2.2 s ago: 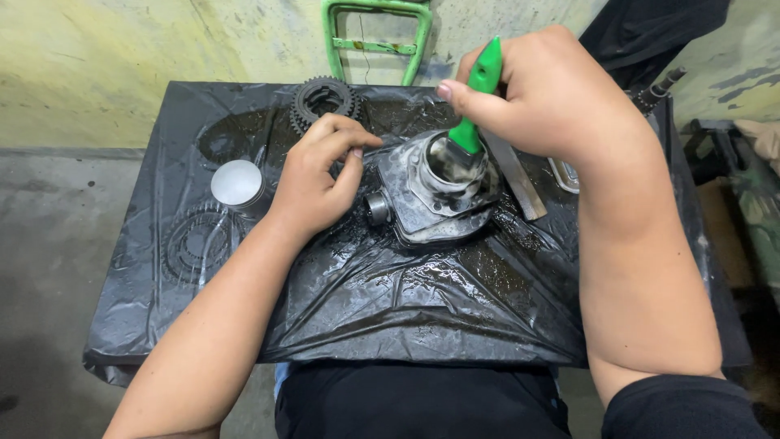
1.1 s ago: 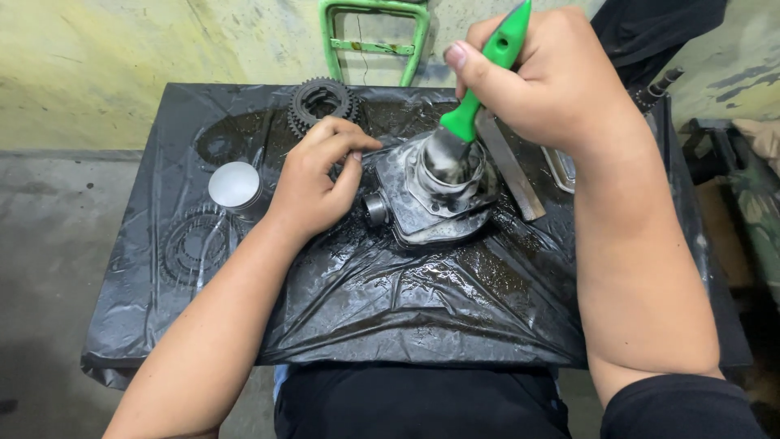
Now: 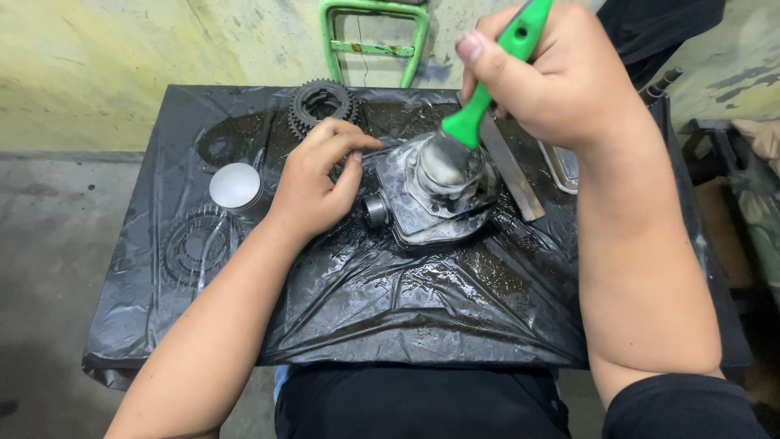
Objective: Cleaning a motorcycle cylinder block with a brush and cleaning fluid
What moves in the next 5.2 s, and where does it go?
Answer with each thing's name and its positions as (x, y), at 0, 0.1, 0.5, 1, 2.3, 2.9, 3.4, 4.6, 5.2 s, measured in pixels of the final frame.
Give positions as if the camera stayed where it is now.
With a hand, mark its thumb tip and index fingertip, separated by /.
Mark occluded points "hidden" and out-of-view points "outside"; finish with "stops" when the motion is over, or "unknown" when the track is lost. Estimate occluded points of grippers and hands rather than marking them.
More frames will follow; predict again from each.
right hand: (460, 43)/(468, 93) (462, 55)/(473, 105) (451, 39)/(459, 96) (452, 62)/(468, 111) (451, 70)/(460, 109) (452, 73)/(459, 111) (451, 70)/(461, 102) (468, 53)/(467, 91) (454, 80)/(459, 123)

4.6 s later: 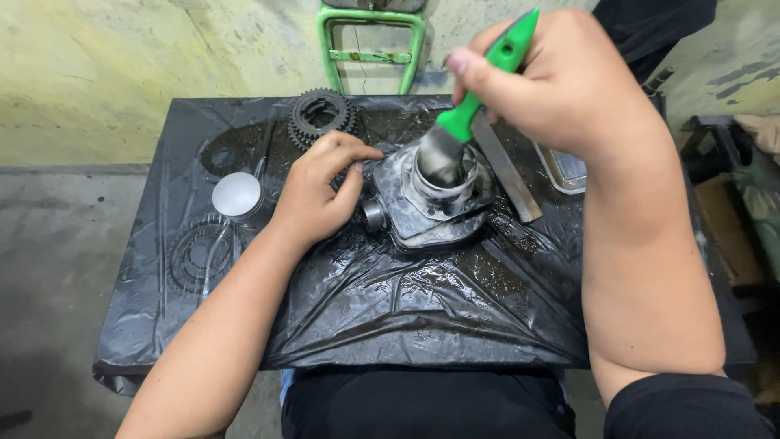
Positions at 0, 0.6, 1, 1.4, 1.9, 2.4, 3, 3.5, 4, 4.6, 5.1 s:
narrow green-handled paintbrush: (478, 95) (476, 110) (472, 105) (487, 90) hidden hidden (590, 154) (573, 153) (573, 174) (570, 173) (574, 179)
left hand: (355, 167)/(380, 157) (357, 166)/(380, 158) (356, 167)/(380, 157) (355, 163)/(378, 152) (360, 161)/(377, 154) (363, 153)/(369, 136) (385, 177)/(387, 131) (391, 231)/(393, 130) (405, 264)/(396, 126) (389, 275)/(389, 126) (396, 275)/(394, 128)
right hand: (456, 62)/(458, 98) (444, 88)/(450, 129) (443, 75)/(453, 117) (460, 49)/(473, 96) unknown

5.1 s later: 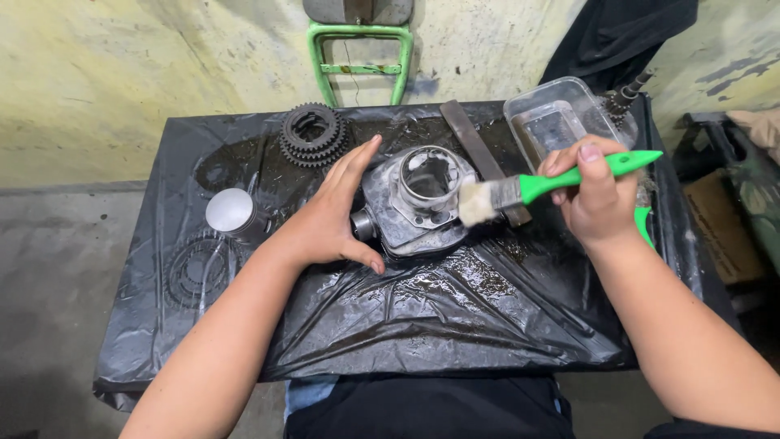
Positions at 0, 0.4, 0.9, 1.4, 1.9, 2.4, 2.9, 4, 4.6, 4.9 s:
narrow green-handled paintbrush: (556, 182) (556, 191) (555, 183) (553, 191) (553, 182) (557, 179) (559, 170) (554, 184) (551, 197) (487, 238)
left hand: (383, 284)/(377, 140) (383, 273)/(375, 141) (389, 270)/(373, 141) (387, 269)/(375, 146) (387, 267)/(379, 151) (389, 267)/(382, 155) (389, 267)/(383, 158) (389, 267)/(383, 158) (390, 272)/(383, 158) (391, 273)/(384, 158)
right hand: (582, 145)/(554, 172) (584, 163)/(557, 187) (586, 157)/(558, 178) (578, 164)/(553, 187) (581, 151)/(555, 177) (586, 151)/(559, 175) (601, 147)/(568, 163) (581, 155)/(552, 178) (576, 164)/(544, 191) (498, 233)/(482, 242)

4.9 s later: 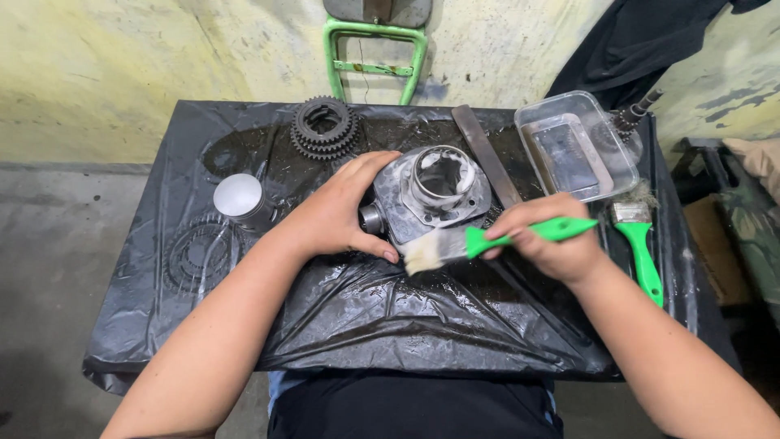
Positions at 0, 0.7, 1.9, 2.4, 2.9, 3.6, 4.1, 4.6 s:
narrow green-handled paintbrush: (497, 239) (502, 240) (547, 214) (525, 226) (561, 205) (552, 210) (525, 221) (510, 230)
left hand: (398, 268)/(398, 155) (396, 269)/(396, 156) (393, 248)/(397, 156) (396, 216)/(396, 158) (393, 231)/(398, 159) (379, 229)/(390, 145) (368, 222)/(391, 144) (367, 184)/(377, 129)
right hand: (509, 234)/(491, 243) (513, 222)/(499, 237) (579, 184)/(548, 208) (551, 206)/(519, 224) (591, 177)/(560, 199) (572, 182)/(547, 202) (547, 198)/(525, 214) (527, 213)/(510, 223)

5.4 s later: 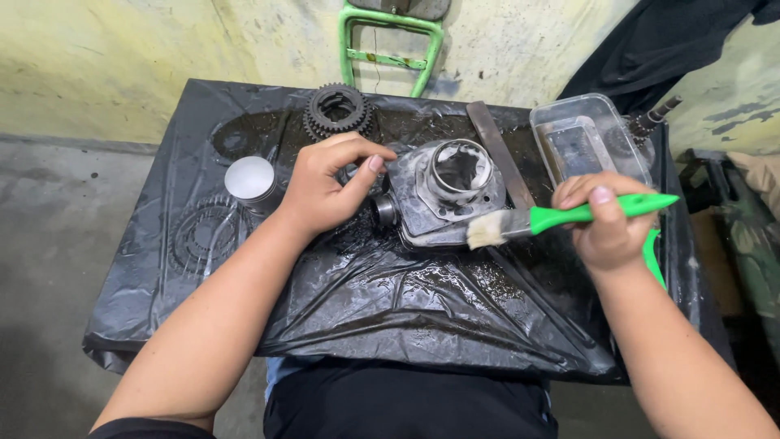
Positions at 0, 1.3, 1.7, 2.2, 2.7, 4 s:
narrow green-handled paintbrush: (567, 216) (591, 196) (584, 177) (577, 184) (546, 213) (526, 227)
left hand: (379, 159)/(392, 159) (396, 177)/(401, 158) (397, 180)/(402, 160) (398, 179)/(404, 162) (401, 176)/(405, 157) (393, 164)/(401, 153)
right hand: (594, 190)/(570, 207) (626, 172)/(599, 190) (618, 151)/(595, 170) (606, 166)/(579, 179) (570, 180)/(547, 206) (539, 209)/(524, 228)

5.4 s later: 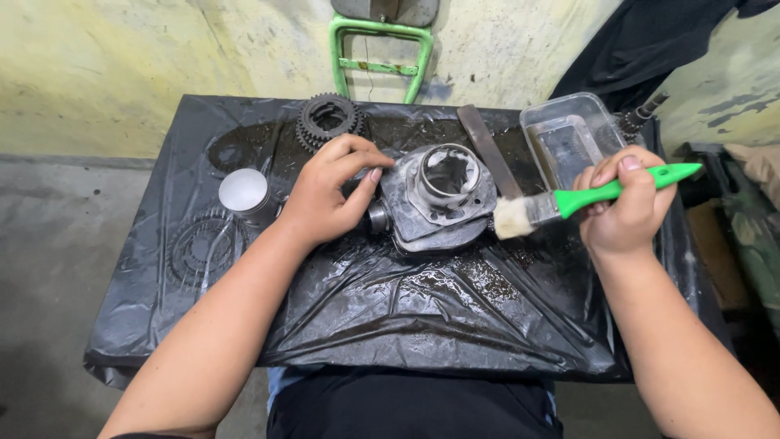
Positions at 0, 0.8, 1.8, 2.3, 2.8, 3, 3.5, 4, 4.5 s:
narrow green-handled paintbrush: (592, 195) (549, 163) (568, 198) (554, 199) (557, 193) (545, 198) (526, 204) (528, 198) (539, 175)
right hand: (621, 164)/(603, 188) (566, 151)/(549, 157) (601, 156)/(570, 188) (577, 160)/(550, 189) (601, 162)/(559, 185) (591, 172)/(544, 188) (576, 185)/(524, 193) (587, 187)/(532, 182) (597, 178)/(544, 165)

